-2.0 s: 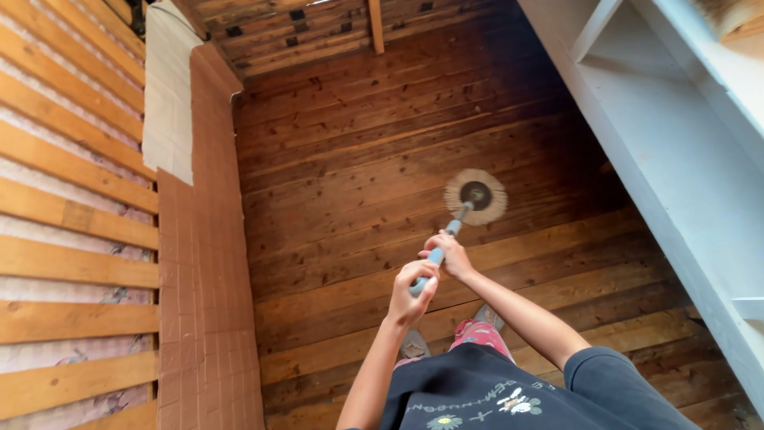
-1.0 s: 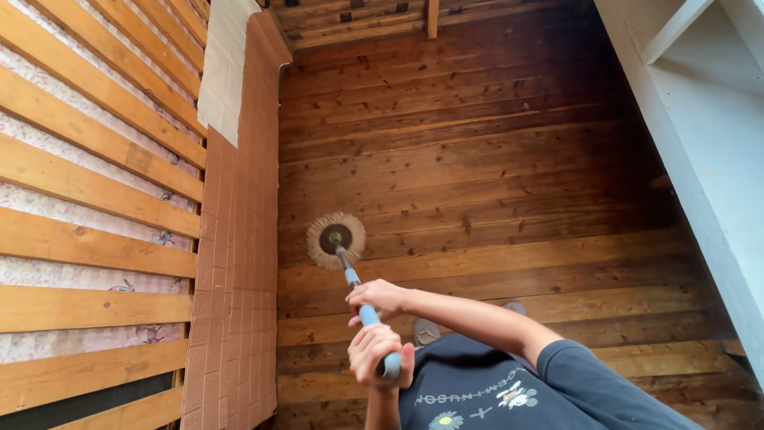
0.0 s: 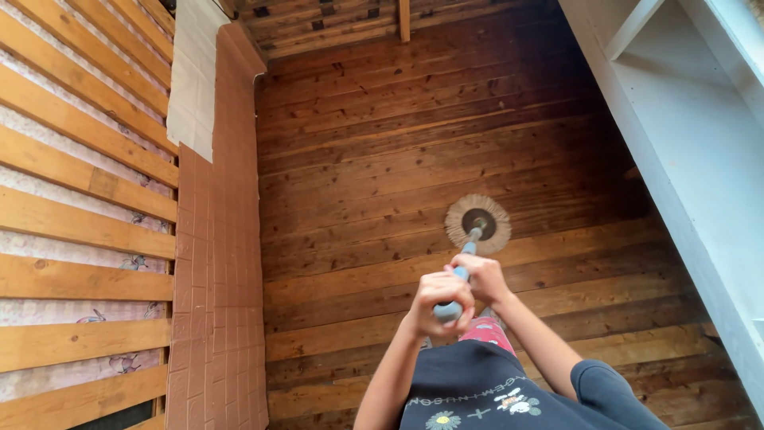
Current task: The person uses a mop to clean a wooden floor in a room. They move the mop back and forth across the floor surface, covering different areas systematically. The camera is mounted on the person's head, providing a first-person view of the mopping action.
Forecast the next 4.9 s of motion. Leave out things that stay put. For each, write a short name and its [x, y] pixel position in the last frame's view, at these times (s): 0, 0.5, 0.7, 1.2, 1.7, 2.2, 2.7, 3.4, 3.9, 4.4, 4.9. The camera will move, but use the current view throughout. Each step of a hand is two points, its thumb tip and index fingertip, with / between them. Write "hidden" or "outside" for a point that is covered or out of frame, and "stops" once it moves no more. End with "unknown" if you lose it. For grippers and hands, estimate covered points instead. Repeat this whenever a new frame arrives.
round spin mop with blue handle: [469, 248] [525, 202] [527, 199] [455, 195] [366, 210] [328, 249] [323, 205] [304, 94] [306, 77] [270, 75] [269, 81]
left hand: [476, 309]/[468, 313] [502, 268]/[511, 257] [491, 259]/[516, 249] [439, 264]/[461, 253] [381, 290]/[393, 281] [373, 332]/[363, 333] [365, 276]/[357, 279] [333, 120]/[328, 124] [335, 92]/[329, 105] [244, 87]/[248, 96] [226, 96]/[232, 101]
right hand: [452, 279]/[451, 269] [501, 240]/[495, 222] [491, 233]/[493, 218] [429, 237]/[432, 224] [367, 270]/[366, 252] [332, 309]/[345, 299] [332, 264]/[337, 256] [314, 151]/[319, 146] [318, 135]/[321, 130] [275, 145]/[269, 137] [268, 150]/[265, 143]

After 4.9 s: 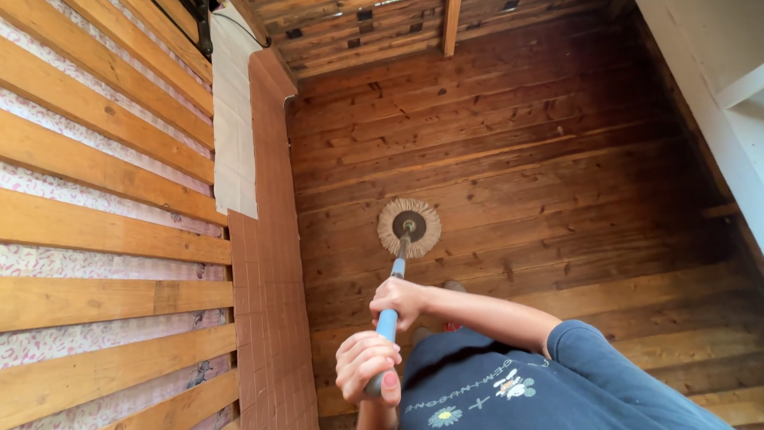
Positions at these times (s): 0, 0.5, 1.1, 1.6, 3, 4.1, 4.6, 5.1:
round spin mop with blue handle: [399, 266] [419, 195] [418, 130] [397, 122] [455, 125] [470, 123] [358, 127] [312, 134]
left hand: [393, 370]/[394, 364] [423, 270]/[423, 267] [397, 188]/[404, 177] [351, 166]/[366, 161] [416, 153]/[410, 155] [441, 152]/[440, 147] [346, 173]/[342, 168] [280, 175]/[286, 173]
right hand: [385, 327]/[382, 321] [404, 249]/[408, 242] [402, 182]/[397, 172] [388, 171]/[381, 159] [427, 166]/[429, 156] [449, 162]/[439, 163] [347, 187]/[343, 182] [296, 195]/[303, 192]

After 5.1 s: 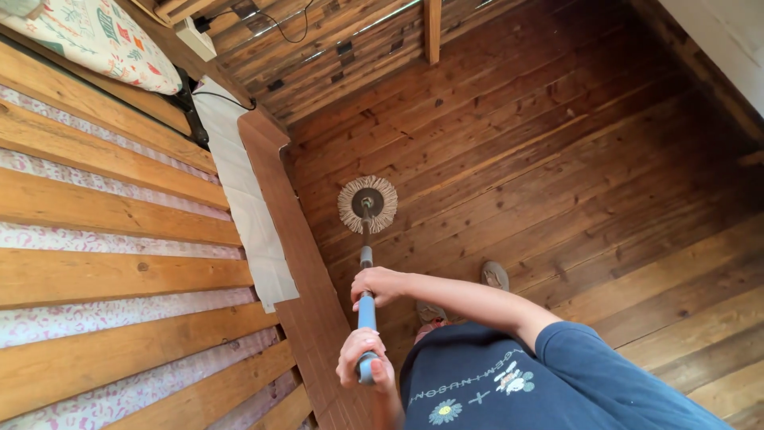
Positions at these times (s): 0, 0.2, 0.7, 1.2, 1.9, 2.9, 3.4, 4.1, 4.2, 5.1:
round spin mop with blue handle: [366, 256] [387, 251] [491, 188] [559, 148] [544, 148] [389, 233] [408, 276] [568, 188] [580, 177] [623, 131]
left hand: [376, 356]/[377, 344] [411, 358]/[406, 355] [509, 279]/[499, 272] [555, 227]/[550, 210] [532, 214]/[527, 194] [460, 309]/[453, 298] [502, 372]/[479, 372] [614, 281]/[593, 274] [614, 264]/[597, 254] [577, 195]/[580, 178]
right hand: [358, 311]/[362, 303] [377, 312]/[385, 298] [461, 238]/[471, 234] [537, 193]/[523, 179] [516, 194]/[508, 165] [401, 282]/[398, 271] [410, 335]/[418, 321] [524, 235]/[530, 233] [527, 216]/[538, 222] [579, 189]/[587, 163]

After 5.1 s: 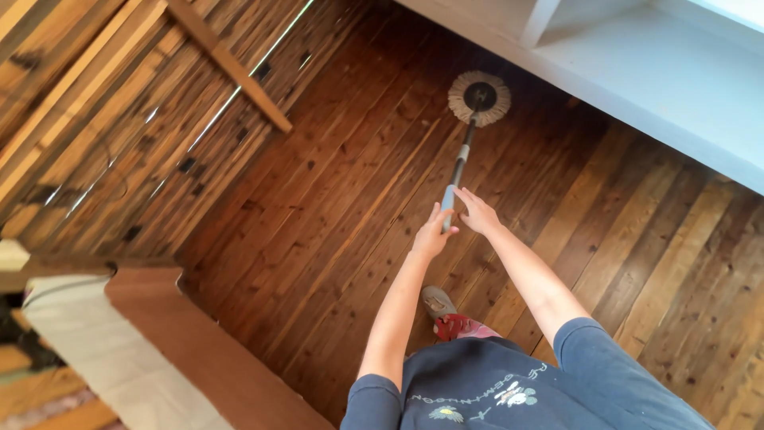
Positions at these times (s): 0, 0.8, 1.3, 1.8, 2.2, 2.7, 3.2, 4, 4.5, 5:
round spin mop with blue handle: [463, 153] [442, 199] [380, 309] outside outside [350, 398] [431, 271] [489, 159] [477, 196] [418, 289]
left hand: [458, 229]/[453, 211] [424, 281]/[417, 256] outside outside outside outside [459, 386]/[454, 385] [475, 237]/[471, 216] [466, 272]/[463, 249] [378, 402]/[369, 362]
right hand: [461, 215]/[454, 189] [450, 231]/[438, 206] [390, 324]/[373, 322] outside outside [372, 417]/[381, 404] [423, 293]/[434, 291] [472, 221]/[472, 195] [467, 232]/[459, 209] [427, 288]/[403, 282]

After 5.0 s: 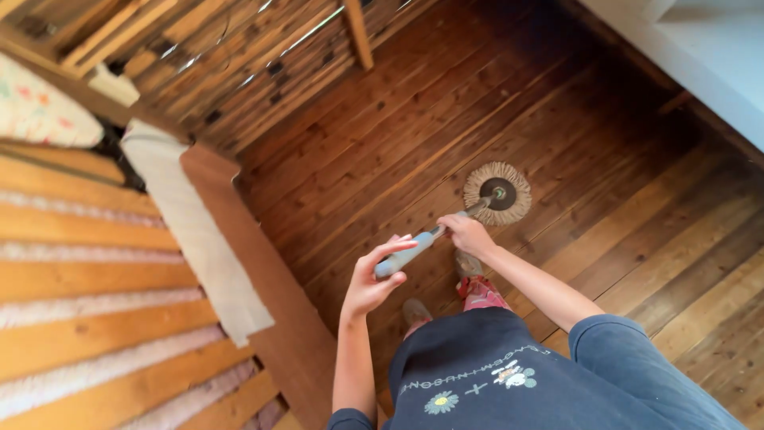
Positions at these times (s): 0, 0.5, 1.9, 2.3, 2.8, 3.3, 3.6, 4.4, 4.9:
round spin mop with blue handle: [461, 216] [342, 333] [521, 232] [574, 183] [592, 174] [540, 207] [487, 261] [410, 298] [420, 204]
left hand: [412, 278]/[411, 246] outside [508, 320]/[521, 292] [524, 250]/[540, 227] [548, 237]/[549, 219] [503, 279]/[503, 251] [462, 405]/[463, 348] outside [483, 277]/[486, 274]
right hand: [458, 234]/[438, 220] [360, 341]/[341, 333] [492, 250]/[499, 249] [537, 230]/[546, 201] [551, 214]/[555, 194] [514, 228]/[508, 216] [477, 293]/[458, 277] [426, 321]/[402, 317] [444, 248]/[423, 233]

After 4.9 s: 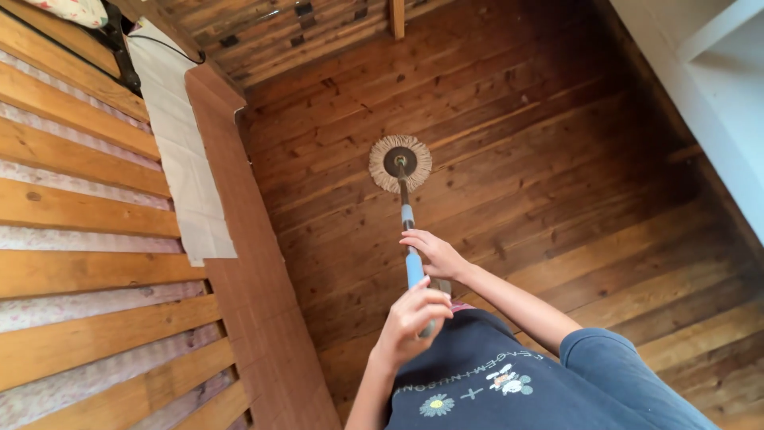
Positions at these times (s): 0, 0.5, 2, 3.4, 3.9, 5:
round spin mop with blue handle: [407, 214] [409, 156] [406, 140] [466, 250] [357, 200] [330, 173]
left hand: [444, 315]/[448, 315] [434, 231]/[439, 219] [413, 229]/[407, 213] [427, 329]/[409, 328] [349, 286]/[346, 291] [346, 204]/[346, 210]
right hand: [419, 263]/[403, 242] [407, 218]/[405, 207] [386, 191]/[396, 183] [444, 275]/[437, 257] [369, 237]/[354, 230] [339, 229]/[345, 222]

